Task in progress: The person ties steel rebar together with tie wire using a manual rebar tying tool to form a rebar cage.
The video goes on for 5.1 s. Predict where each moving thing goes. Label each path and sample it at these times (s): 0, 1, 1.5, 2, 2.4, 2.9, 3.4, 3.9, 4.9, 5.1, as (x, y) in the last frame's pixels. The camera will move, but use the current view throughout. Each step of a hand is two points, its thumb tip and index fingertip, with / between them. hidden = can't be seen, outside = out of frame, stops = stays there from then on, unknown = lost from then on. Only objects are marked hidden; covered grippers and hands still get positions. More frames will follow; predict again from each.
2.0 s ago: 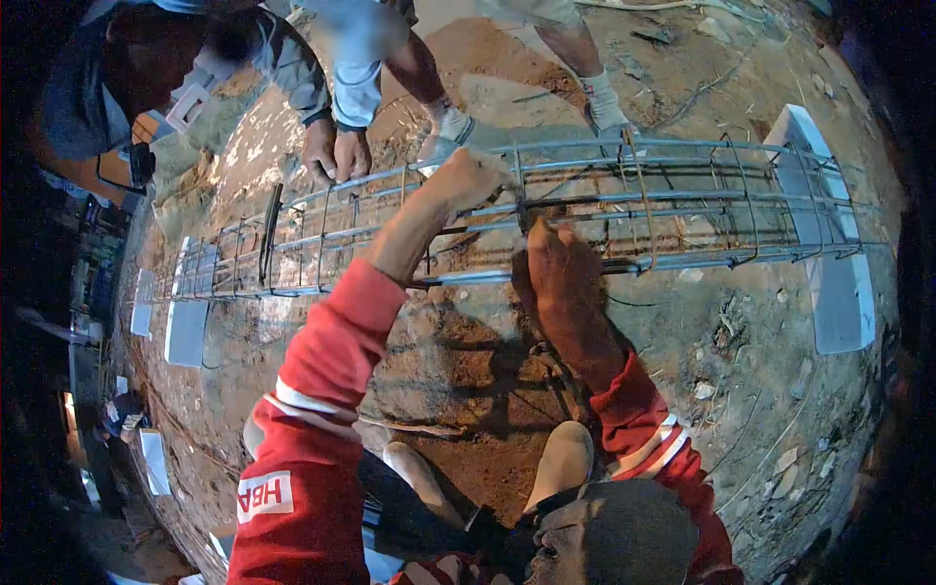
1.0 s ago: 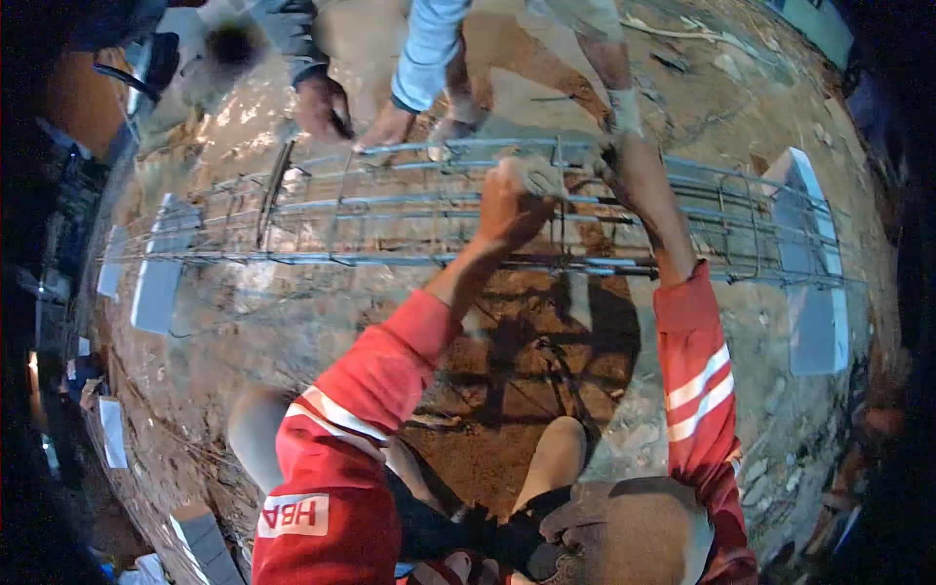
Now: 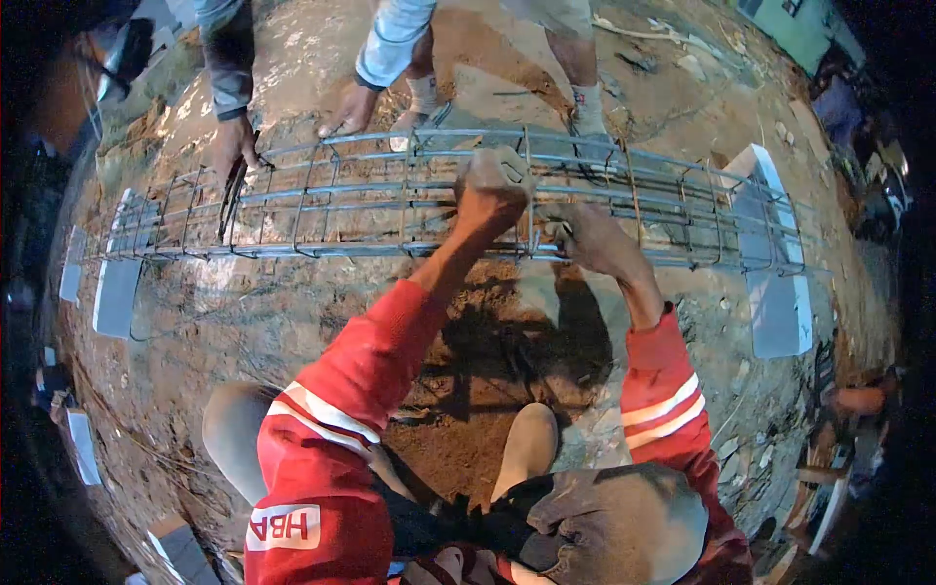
steel rebar tying pincers: (521, 361) (521, 361) (521, 361) (521, 361) (521, 361) (535, 365) (550, 368) (542, 377) hidden hidden
small coil of tie wire: (512, 173) (518, 179) (523, 196) hidden hidden hidden hidden hidden hidden hidden
left hand: (531, 178)/(520, 174) (518, 177)/(515, 173) (531, 196)/(528, 181) (536, 197)/(507, 124) (531, 180)/(504, 138) (531, 184)/(524, 176) (539, 182)/(527, 175) (548, 262)/(531, 231) (559, 263)/(548, 239) (545, 263)/(537, 242)
right hand: (565, 230)/(553, 207) (553, 223)/(553, 219) (555, 204)/(559, 208) (531, 151)/(541, 140) (565, 212)/(581, 212) (612, 177)/(612, 186) (666, 414)/(667, 416) (675, 399)/(674, 396) (686, 325)/(693, 313) (708, 288)/(711, 272)

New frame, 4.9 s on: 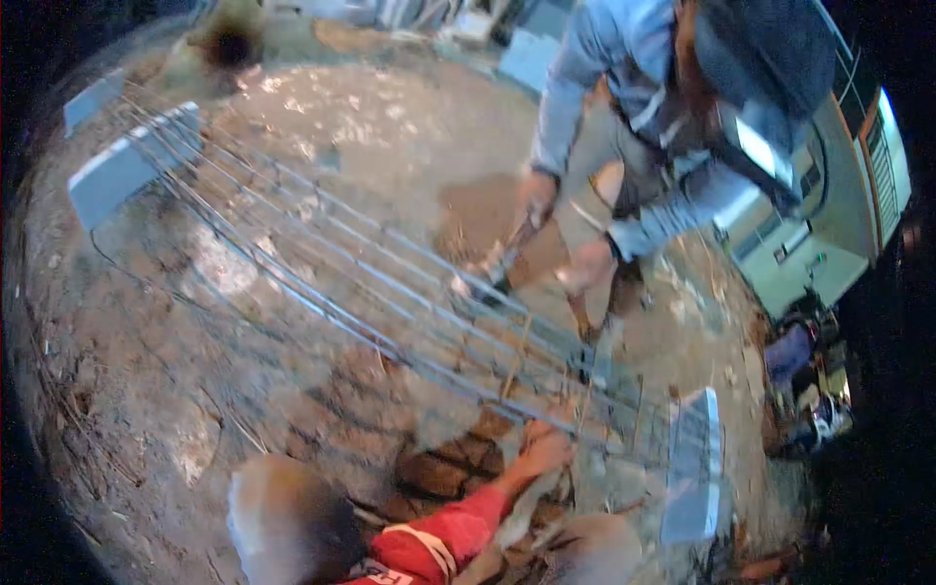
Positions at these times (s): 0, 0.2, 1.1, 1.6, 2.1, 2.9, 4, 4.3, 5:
steel rebar tying pincers: hidden hidden (625, 396) (611, 384) (610, 392) (615, 398) (599, 404) (603, 395) (617, 390)
left hand: (571, 443)/(565, 424) (572, 441)/(567, 425) (566, 446)/(575, 418) (552, 466)/(566, 438) (556, 463)/(571, 436) (561, 469)/(576, 442) (563, 460)/(576, 436) (570, 439)/(577, 420) (595, 443)/(579, 434)
right hand: (646, 498)/(647, 493) (669, 476)/(669, 468) (657, 410)/(648, 389) (643, 391)/(637, 380) (646, 405)/(637, 389) (669, 407)/(656, 384) (632, 447)/(642, 424) (660, 413)/(651, 380) (677, 403)/(672, 380)

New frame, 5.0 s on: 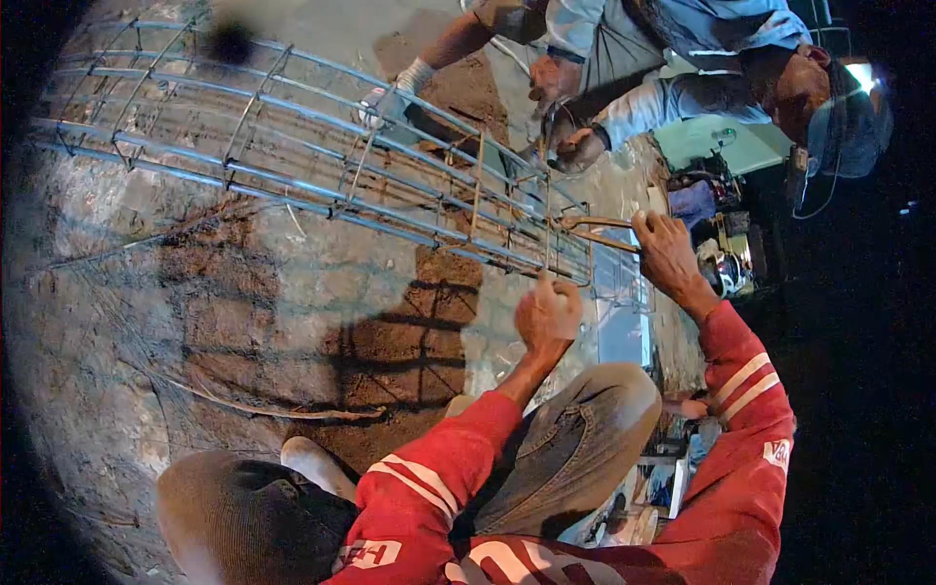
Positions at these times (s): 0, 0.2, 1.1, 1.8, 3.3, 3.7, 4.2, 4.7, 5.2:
steel rebar tying pincers: (597, 231) (596, 227) (598, 226) (602, 218) (616, 229) (615, 232) (638, 304) (568, 361) (553, 350)
left hand: (569, 286)/(546, 275) (577, 239)/(593, 248) (604, 205)/(614, 209) (565, 193)/(583, 200) (554, 199)/(581, 204) (572, 202)/(581, 206) (643, 284)/(638, 292) (562, 339)/(562, 332) (557, 323)/(550, 317)
right hand: (645, 247)/(641, 224) (643, 235)/(641, 220) (643, 253)/(626, 211) (641, 242)/(644, 198) (646, 263)/(656, 242) (641, 245)/(648, 230) (620, 346)/(642, 308) (569, 372)/(565, 363) (556, 360)/(549, 355)

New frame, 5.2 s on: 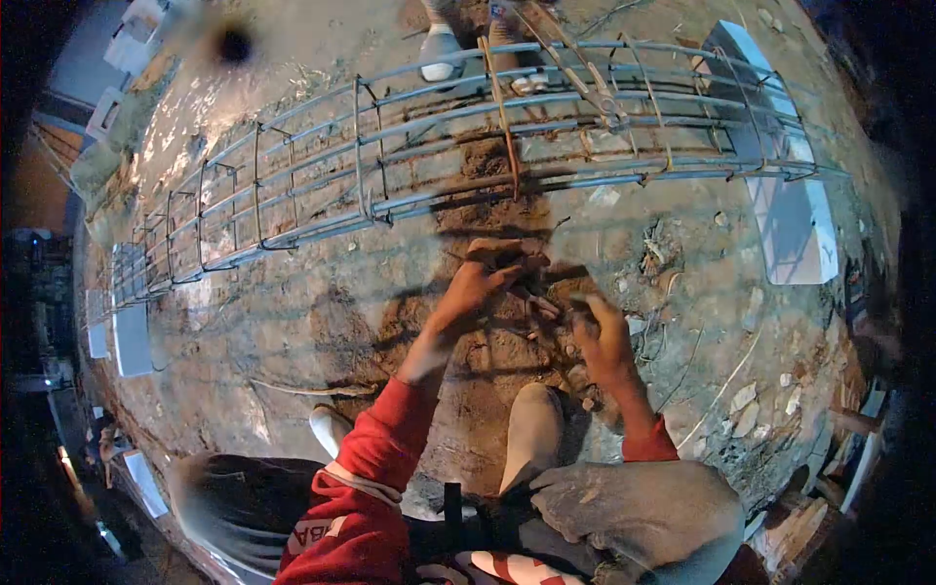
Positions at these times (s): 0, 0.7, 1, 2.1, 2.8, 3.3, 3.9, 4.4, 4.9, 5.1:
steel rebar tying pincers: (543, 307) (523, 292) (548, 300) (522, 350) stops
small coil of tie wire: (524, 268) (480, 272) (509, 261) (494, 241) (484, 175) (500, 192) (496, 191) (490, 196) (490, 203) (494, 203)
left hand: (525, 261)/(526, 250) (492, 255)/(493, 254) (521, 246)/(527, 256) (517, 228)/(516, 231) (472, 152)/(471, 148) (504, 191)/(496, 170) (508, 199)/(496, 166) (519, 205)/(483, 175) (513, 199)/(481, 182) (513, 199)/(486, 183)
right hand: (576, 317)/(578, 306) (531, 298)/(520, 272) (556, 300)/(558, 280) (571, 269)/(535, 254) (530, 209)/(519, 209) (514, 226)/(519, 201) (542, 155)/(551, 140) (535, 183)/(527, 161) (529, 209)/(526, 190) (537, 201)/(537, 186)

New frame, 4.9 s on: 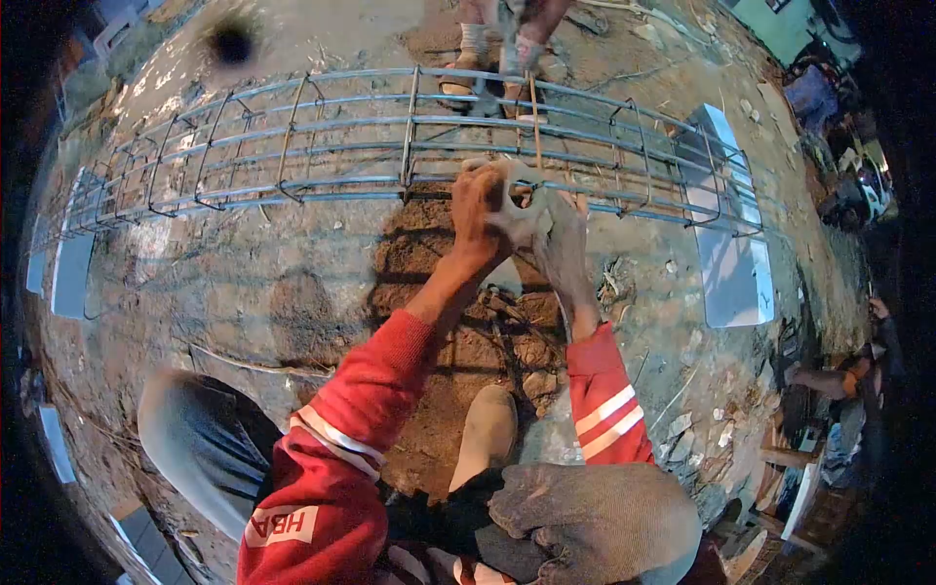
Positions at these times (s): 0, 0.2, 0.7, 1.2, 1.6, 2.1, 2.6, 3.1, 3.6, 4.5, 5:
steel rebar tying pincers: (502, 344) (502, 344) (502, 344) (502, 344) (502, 344) (506, 341) (418, 342) (582, 237) (560, 238) (547, 283) (548, 283)
small coil of tie wire: (521, 193) (523, 195) (523, 206) (531, 201) (525, 197) hidden hidden hidden hidden (510, 143) (523, 223)
left hand: (538, 195)/(521, 174) (536, 196)/(524, 176) (527, 205)/(532, 187) (542, 207)/(532, 188) (544, 204)/(532, 178) (547, 173)/(519, 157) (542, 159)/(516, 137) (537, 153)/(520, 134) (537, 156)/(526, 138) (529, 147)/(511, 131) (515, 204)/(523, 208)
right hand: (536, 213)/(537, 197) (545, 207)/(546, 196) (545, 245)/(554, 242) (577, 211)/(584, 208) (550, 224)/(543, 221) (507, 365)/(538, 337) (498, 581)/(477, 568) (634, 298)/(623, 262) (613, 305)/(609, 268) (545, 295)/(541, 301) (545, 314)/(549, 307)

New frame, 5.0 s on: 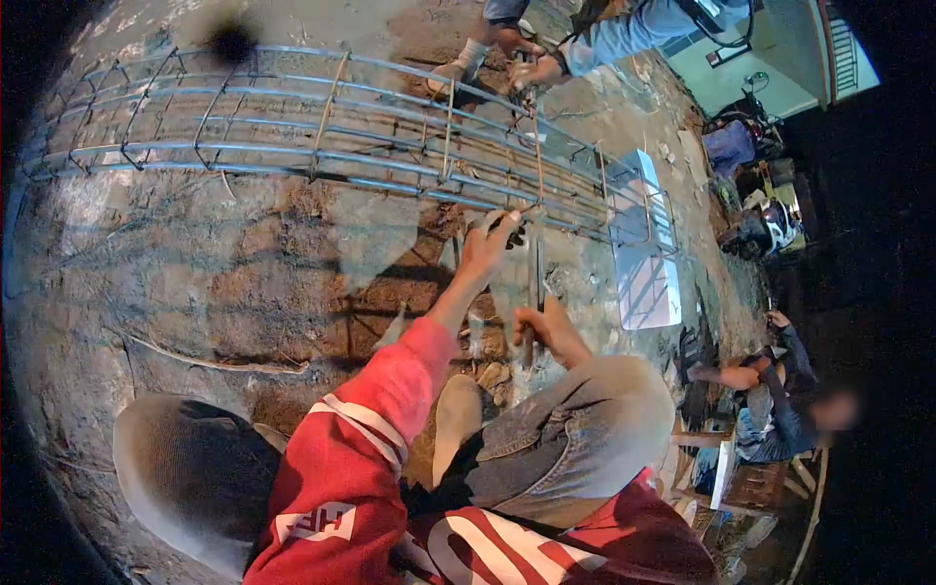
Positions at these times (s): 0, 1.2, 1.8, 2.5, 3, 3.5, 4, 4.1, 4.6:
steel rebar tying pincers: (534, 281) (560, 268) (536, 276) (550, 274) (510, 322) (523, 336) stops
small coil of tie wire: (513, 231) hidden hidden hidden (464, 253) (527, 254) hidden hidden hidden
left hand: (516, 215)/(509, 219) (572, 227)/(580, 225) (545, 229)/(563, 232) (535, 220)/(550, 224) (466, 260)/(461, 257) (547, 254)/(538, 251) (543, 139)/(545, 127) (523, 123)/(529, 115) (522, 132)/(521, 125)
right hand: (521, 308)/(519, 303) (551, 305)/(569, 300) (551, 318)/(546, 327) (531, 325)/(509, 325) (509, 358)/(495, 350) (548, 291)/(549, 283) (580, 187)/(579, 182) (562, 173)/(562, 169) (550, 168)/(552, 164)

